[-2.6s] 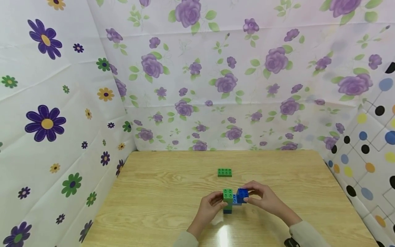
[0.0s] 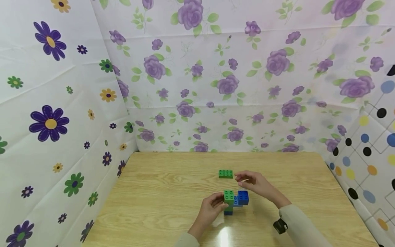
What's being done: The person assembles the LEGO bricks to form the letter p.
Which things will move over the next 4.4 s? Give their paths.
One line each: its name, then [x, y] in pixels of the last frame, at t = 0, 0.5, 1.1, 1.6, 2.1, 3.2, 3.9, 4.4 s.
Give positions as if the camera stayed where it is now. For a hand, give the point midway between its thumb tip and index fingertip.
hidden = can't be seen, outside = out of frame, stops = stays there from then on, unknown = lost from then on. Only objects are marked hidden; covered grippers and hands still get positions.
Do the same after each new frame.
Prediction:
right hand: [234, 177] [232, 168] [231, 168] [229, 170] [226, 173] [231, 170] [234, 171] [235, 173]

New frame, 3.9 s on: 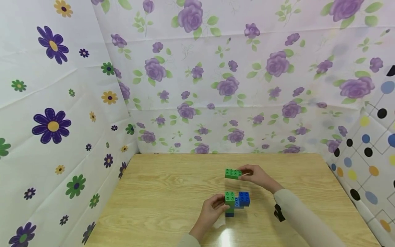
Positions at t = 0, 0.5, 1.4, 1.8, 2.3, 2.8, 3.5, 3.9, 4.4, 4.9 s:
flat green 2x4 LEGO brick: [233, 174] [234, 176] [233, 183] [234, 188] [236, 193] stops
right hand: [235, 172] [236, 174] [236, 181] [237, 186] [238, 191] [237, 191] [236, 191] [234, 191] stops

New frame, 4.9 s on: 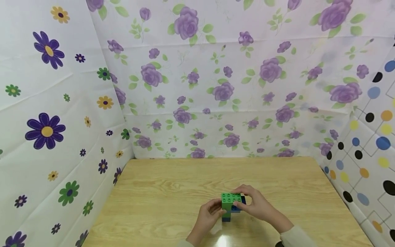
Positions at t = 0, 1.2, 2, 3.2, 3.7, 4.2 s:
dark blue square LEGO brick: [243, 202] [241, 205] [238, 200] [234, 190] stops
flat green 2x4 LEGO brick: [231, 199] [230, 199] [229, 193] [226, 182] stops
green and blue LEGO assembly: [227, 209] [225, 210] [225, 207] [224, 201] stops
left hand: [222, 203] [220, 202] [218, 198] [217, 192] stops
right hand: [229, 195] [240, 200] [238, 197] [235, 186] stops

